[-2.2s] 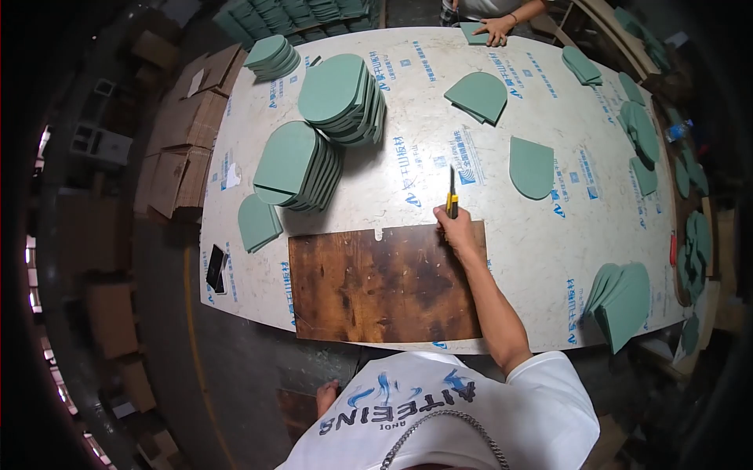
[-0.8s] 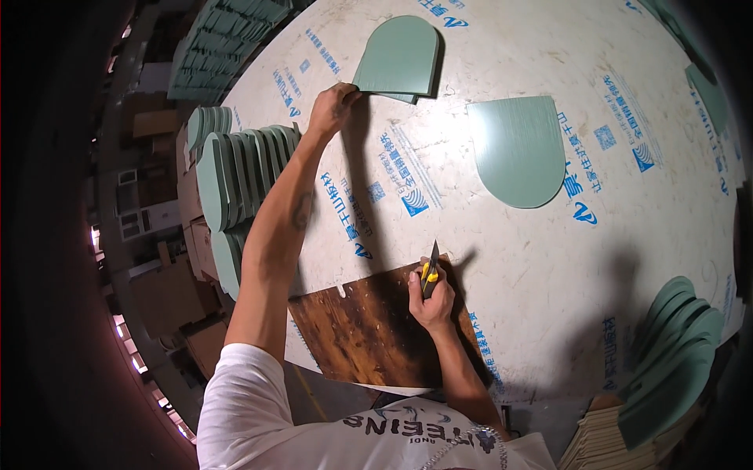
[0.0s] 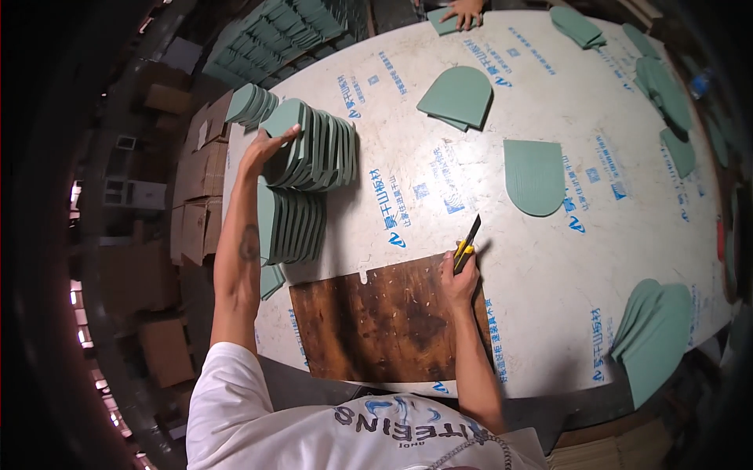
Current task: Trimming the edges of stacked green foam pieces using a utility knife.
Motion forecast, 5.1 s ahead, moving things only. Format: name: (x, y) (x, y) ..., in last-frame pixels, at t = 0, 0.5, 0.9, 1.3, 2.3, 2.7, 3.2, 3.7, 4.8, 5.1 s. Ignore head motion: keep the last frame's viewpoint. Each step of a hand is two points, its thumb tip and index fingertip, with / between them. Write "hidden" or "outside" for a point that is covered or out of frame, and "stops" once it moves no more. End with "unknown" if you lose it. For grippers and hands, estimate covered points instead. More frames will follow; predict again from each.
yellow and black utility knife: (466, 248) (485, 397) (429, 436) (410, 411) (400, 409) (396, 409) (417, 401) (408, 407) (408, 440) (402, 429)
green arch-shaped foam piece: (282, 132) (319, 107) (394, 363) (401, 368) (395, 370) (397, 371) (397, 375) (386, 365) (399, 351) (392, 359)
left hand: (298, 128)/(258, 127) (319, 112)/(327, 99) (372, 367)/(410, 342) (391, 377)/(417, 354) (408, 378)/(414, 351) (407, 376)/(413, 348) (408, 369)/(409, 340) (376, 361)/(395, 373) (413, 343)/(430, 311) (394, 373)/(411, 344)
right hand: (446, 253)/(455, 246) (475, 382)/(482, 378) (432, 429)/(433, 428) (399, 413)/(412, 409) (388, 416)/(398, 419) (385, 411)/(394, 412) (406, 393)/(414, 391) (403, 401)/(411, 391) (406, 434)/(411, 429) (401, 423)/(407, 421)

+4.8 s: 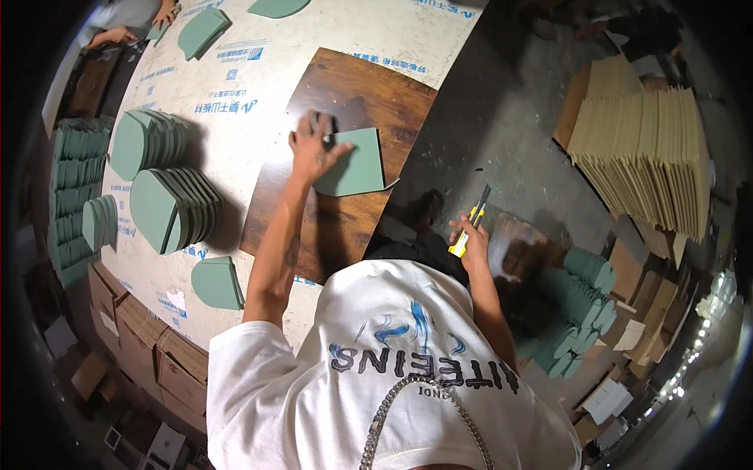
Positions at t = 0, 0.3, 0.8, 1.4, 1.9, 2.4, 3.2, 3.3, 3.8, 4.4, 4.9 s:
yellow and black utility knife: (473, 220) (454, 216) (412, 218) (408, 242) (416, 195) (403, 174) (417, 180) (421, 179) (415, 168) (396, 124) (412, 127)
green arch-shaped foam piece: (349, 162) (355, 175) (362, 188) (362, 190) (364, 190) (358, 140) (366, 141) stops
left hand: (350, 149)/(326, 118) (376, 186)/(349, 150) (386, 188)/(357, 162) (385, 188)/(358, 163) (363, 167)/(341, 154) (332, 152)/(328, 145) (344, 115)/(327, 109) (344, 115)/(328, 110) (343, 118)/(332, 113) (342, 122)/(326, 112) (352, 111)/(337, 107)
right hand: (463, 216)/(460, 213) (446, 211)/(446, 209) (414, 230)/(423, 220) (410, 254)/(418, 246) (398, 203)/(401, 197) (401, 179)/(404, 168) (422, 197)/(426, 180) (426, 196)/(430, 179) (421, 183)/(425, 167) (405, 135)/(408, 122) (420, 138)/(420, 123)

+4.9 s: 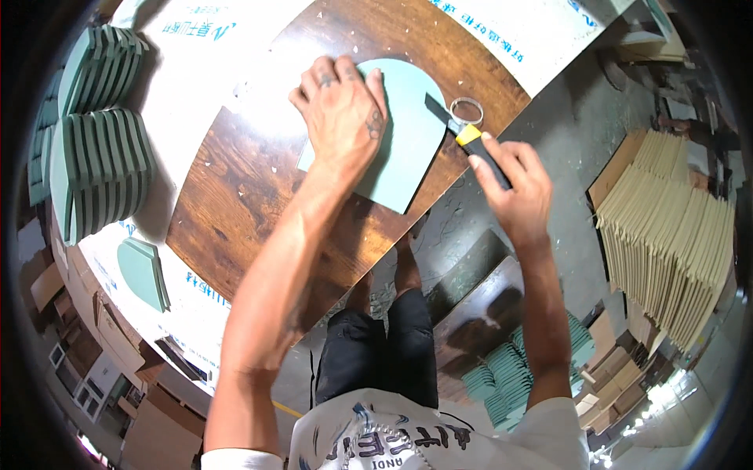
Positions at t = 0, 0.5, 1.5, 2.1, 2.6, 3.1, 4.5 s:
yellow and black utility knife: (468, 136) (452, 96) (490, 110) (479, 124) (465, 86) (453, 64) (396, 24)
green arch-shaped foam piece: (391, 135) (391, 131) (395, 110) (389, 87) (386, 90) (384, 80) (358, 58)
left hand: (377, 74)/(353, 61) (361, 84)/(338, 77) (368, 82)/(359, 67) (337, 48)/(328, 50) (336, 51)/(329, 52) (350, 49)/(346, 41) (318, 61)/(307, 52)
right hand: (476, 159)/(485, 136) (470, 118)/(469, 94) (504, 135)/(498, 96) (492, 147)/(494, 109) (483, 110)/(481, 76) (480, 88)/(466, 49) (425, 33)/(397, 6)

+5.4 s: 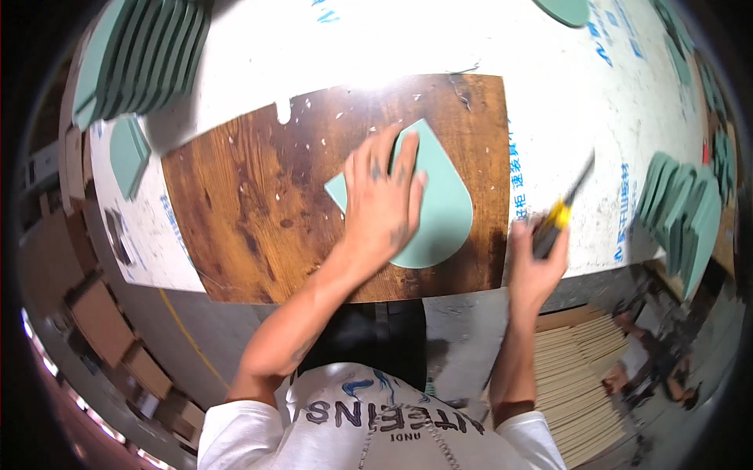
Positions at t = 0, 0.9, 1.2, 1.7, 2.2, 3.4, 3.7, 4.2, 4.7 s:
yellow and black utility knife: (560, 214) (450, 279) (441, 277) (454, 266) (469, 241) (489, 209) (494, 184) (494, 219) (495, 213)
green arch-shaped foam piece: (418, 197) (423, 181) (431, 180) (428, 189) (430, 186) (425, 171) (421, 167) (431, 159) (438, 154)
left hand: (418, 185)/(415, 142) (420, 160)/(399, 103) (447, 145)/(429, 97) (424, 138)/(417, 102) (426, 141)/(418, 109) (418, 128)/(405, 97) (414, 129)/(404, 95) (474, 137)/(491, 113) (434, 119)/(442, 96)
right hand: (512, 220)/(527, 213) (431, 302)/(465, 292) (426, 298)/(453, 290) (445, 289)/(471, 272) (458, 264)/(484, 242) (482, 235)/(508, 211) (492, 209)/(510, 184) (490, 245)/(511, 217) (488, 241)/(514, 213)

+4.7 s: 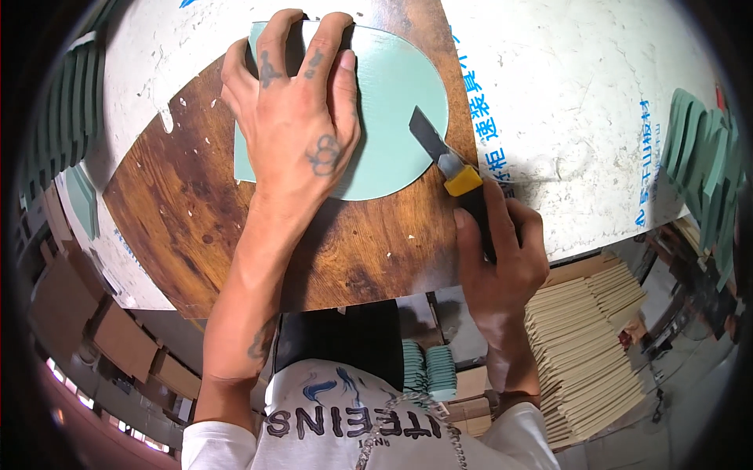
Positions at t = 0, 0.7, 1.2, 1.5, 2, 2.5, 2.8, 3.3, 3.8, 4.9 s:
yellow and black utility knife: (461, 180) (481, 110) (457, 186) (462, 155) outside (458, 176) (487, 208) (532, 170) outside outside
green arch-shaped foam piece: (359, 112) (360, 108) (353, 108) (352, 109) (362, 99) (368, 119) (370, 171) (350, 181) outside hidden
left hand: (340, 65)/(349, 31) (350, 48)/(351, 6) (331, 54)/(294, 26) (317, 50)/(295, 23) (345, 55)/(318, 21) (366, 73)/(337, 31) (377, 99)/(338, 56) (320, 37)/(329, 67) unknown
right hand: (456, 219)/(488, 177) (489, 145)/(507, 104) (452, 220)/(483, 179) (460, 189)/(485, 143) (425, 3)/outside (421, 188)/(438, 190) (440, 209)/(450, 196) (469, 197)/(468, 180) outside outside

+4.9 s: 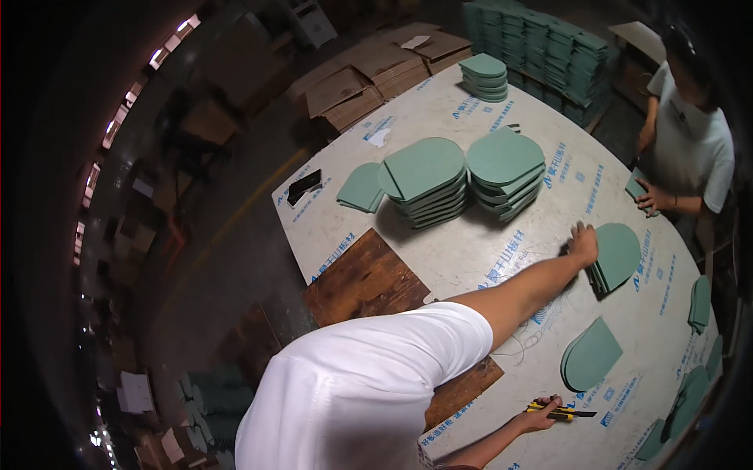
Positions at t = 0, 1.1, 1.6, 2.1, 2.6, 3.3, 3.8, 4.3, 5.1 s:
yellow and black utility knife: (561, 411) (613, 274) (516, 303) (439, 358) (379, 418) (346, 395) (348, 402) (376, 407) (379, 413)
small stack of green foam pieces: (613, 257) (597, 247) (506, 278) (490, 284) stops
green arch-shaped foam piece: (618, 254) (609, 246) (506, 275) (408, 319) (380, 395) (369, 403) (370, 396) (370, 400) (381, 399)
left hand: (589, 241)/(586, 230) (590, 244)/(582, 232) (487, 282)/(488, 252) (415, 334)/(435, 329) (402, 380)/(426, 373) (418, 386)/(438, 380) (419, 380)/(438, 372) (415, 379)/(432, 374) (422, 379)/(441, 368)
right hand: (561, 399)/(556, 396) (602, 265)/(597, 266) (498, 296)/(503, 295) (425, 338)/(433, 339) (373, 405)/(380, 413) (332, 391)/(343, 402) (334, 397)/(343, 408) (361, 405)/(372, 415) (365, 411)/(375, 419)

